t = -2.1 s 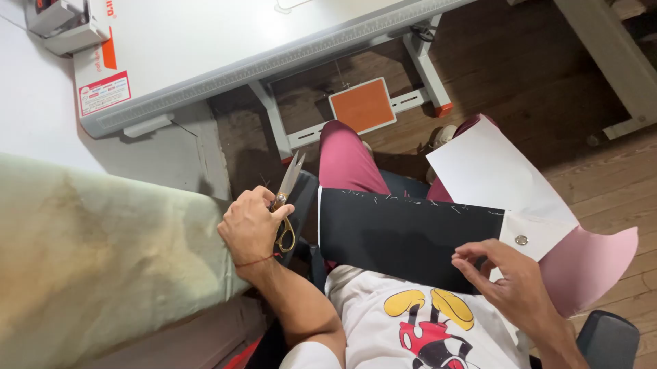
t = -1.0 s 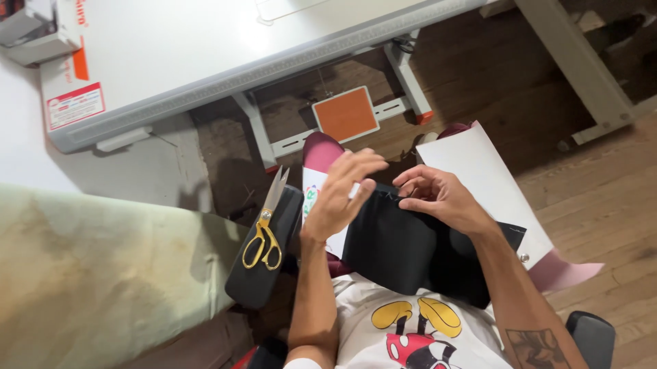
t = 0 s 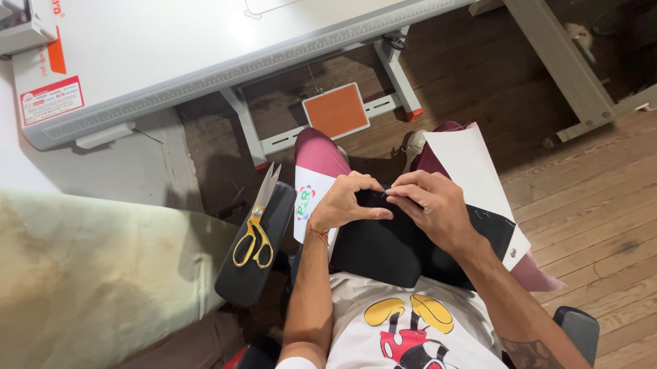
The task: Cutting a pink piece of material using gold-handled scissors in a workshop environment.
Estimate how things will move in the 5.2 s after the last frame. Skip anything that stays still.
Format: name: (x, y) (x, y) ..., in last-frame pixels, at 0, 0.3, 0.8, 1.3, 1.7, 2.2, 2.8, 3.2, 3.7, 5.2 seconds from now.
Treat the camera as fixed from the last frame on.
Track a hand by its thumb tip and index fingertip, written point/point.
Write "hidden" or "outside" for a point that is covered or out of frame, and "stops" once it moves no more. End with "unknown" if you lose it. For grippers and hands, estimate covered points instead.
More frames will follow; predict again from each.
left hand: (388, 217)/(385, 198) (388, 217)/(386, 199) (390, 221)/(387, 202) (391, 222)/(389, 204) (392, 222)/(389, 203) (394, 219)/(395, 211) (393, 216)/(398, 214) (394, 218)/(401, 210) stops
right hand: (390, 193)/(394, 194) (399, 189)/(400, 189) (386, 197)/(387, 198) (388, 209)/(387, 198) (389, 197)/(393, 194) (424, 205)/(428, 204) (409, 211)/(412, 206) (429, 198)/(427, 202) (428, 211)/(431, 202) (438, 205)/(441, 204)

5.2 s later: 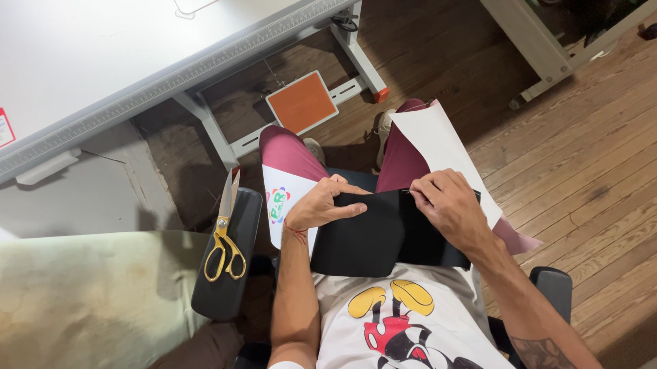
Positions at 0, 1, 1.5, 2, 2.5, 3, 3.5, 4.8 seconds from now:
left hand: (364, 209)/(370, 197) (353, 207)/(359, 195) (354, 208)/(360, 194) (355, 207)/(361, 194) (354, 207)/(360, 195) (353, 207)/(361, 195) (352, 207)/(358, 195) (333, 203)/(337, 192)
right hand: (409, 189)/(411, 187) (423, 191)/(425, 190) (411, 186)/(414, 182) (425, 187)/(427, 189) (413, 186)/(415, 189) (428, 194)/(430, 191) (414, 193)/(417, 185) (427, 193)/(427, 190)

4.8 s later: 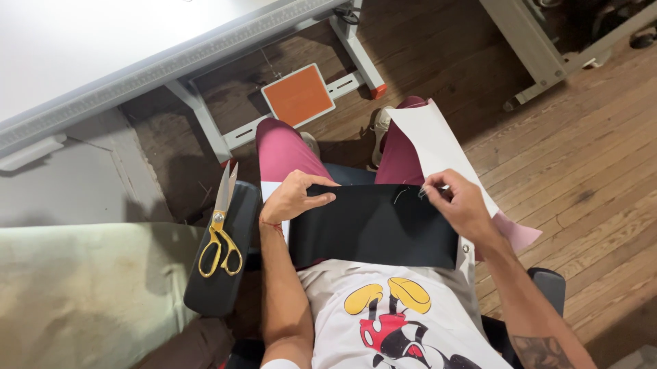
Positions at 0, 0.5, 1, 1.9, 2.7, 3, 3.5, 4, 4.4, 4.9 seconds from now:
black, white and pink fabric piece: (392, 225) (390, 226) (390, 224) (393, 225) (392, 226) (396, 228) (405, 236) (408, 231) stops
left hand: (331, 199)/(336, 188) (331, 199)/(337, 187) (333, 198)/(340, 188) (333, 201)/(338, 190) (328, 201)/(332, 190) (328, 200)/(329, 189) (425, 214)/(427, 176) (431, 215)/(416, 187) (409, 218)/(415, 198) (414, 218)/(422, 199)
right hand: (425, 191)/(426, 187) (403, 201)/(410, 185) (410, 185)/(415, 186) (418, 202)/(423, 187) (447, 180)/(448, 181) (436, 194)/(435, 192) (435, 189)/(442, 188) (467, 179)/(464, 179) (439, 194)/(438, 189) (433, 190)/(435, 192)

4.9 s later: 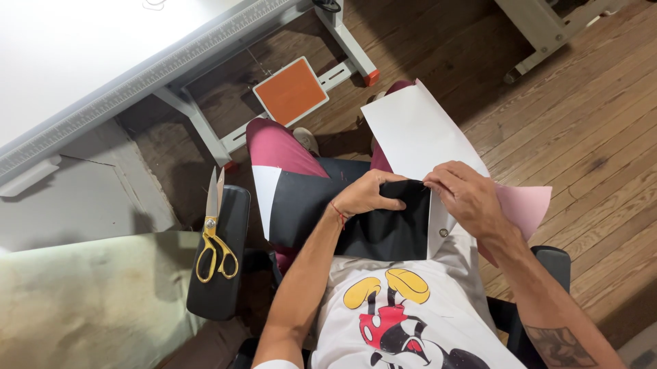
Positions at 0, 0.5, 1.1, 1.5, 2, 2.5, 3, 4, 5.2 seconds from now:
black, white and pink fabric piece: (404, 221) (405, 221) (401, 221) (394, 222) (391, 225) stops
left hand: (408, 209)/(416, 188) (403, 208)/(392, 201) (394, 206)/(394, 206) (385, 200)/(394, 197) (412, 195)/(391, 178) (412, 194)/(403, 171) (416, 200)/(430, 186) (417, 193)/(427, 184) (417, 195)/(424, 189)
right hand: (423, 180)/(426, 181) (485, 165)/(485, 159) (446, 188)/(441, 180) (443, 181)/(441, 180) (435, 182)/(432, 184) (437, 180)/(433, 179) (450, 188)/(449, 189) (458, 182)/(458, 180) (458, 177)/(449, 180)

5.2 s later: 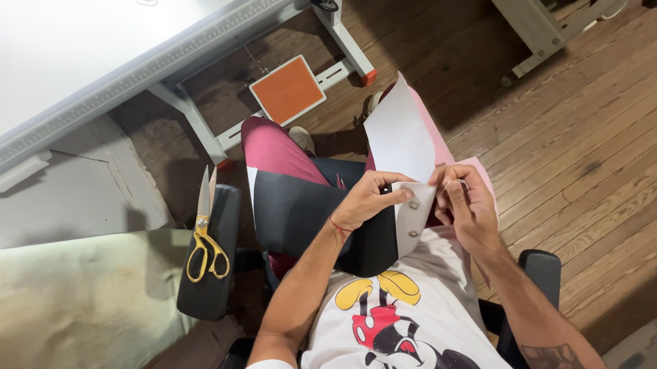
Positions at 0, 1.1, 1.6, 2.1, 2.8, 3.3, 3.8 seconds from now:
black, white and pink fabric piece: (384, 225) (385, 229) (382, 229) (381, 229) (383, 230) (375, 239) (377, 211)
left hand: (412, 196)/(419, 190) (408, 204)/(416, 195) (405, 200)/(412, 192) (407, 201)/(413, 192) (409, 201)/(415, 193) (414, 199)/(414, 195) (401, 180)/(402, 177)
right hand: (453, 179)/(444, 182) (428, 195)/(420, 194) (434, 195)/(430, 185) (454, 181)/(446, 180) (422, 189)/(424, 186) (439, 88)/(443, 90) unknown

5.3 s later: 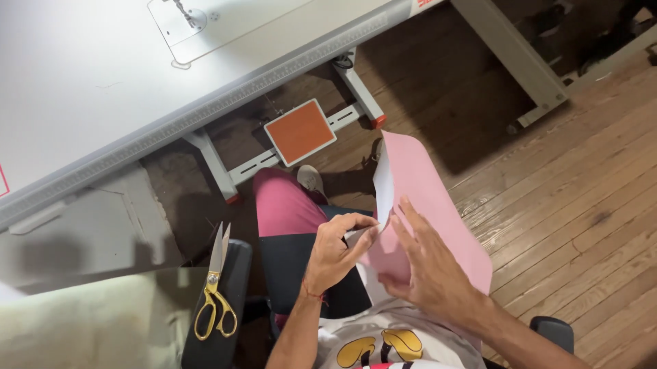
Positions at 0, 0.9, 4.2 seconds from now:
black, white and pink fabric piece: (385, 256) (392, 272) (427, 243)
left hand: (371, 236)/(375, 223) (415, 257)/(391, 243) (392, 109)/(387, 113)
right hand: (384, 285)/(392, 213) (457, 251)/(437, 225) (446, 271)/(453, 281)

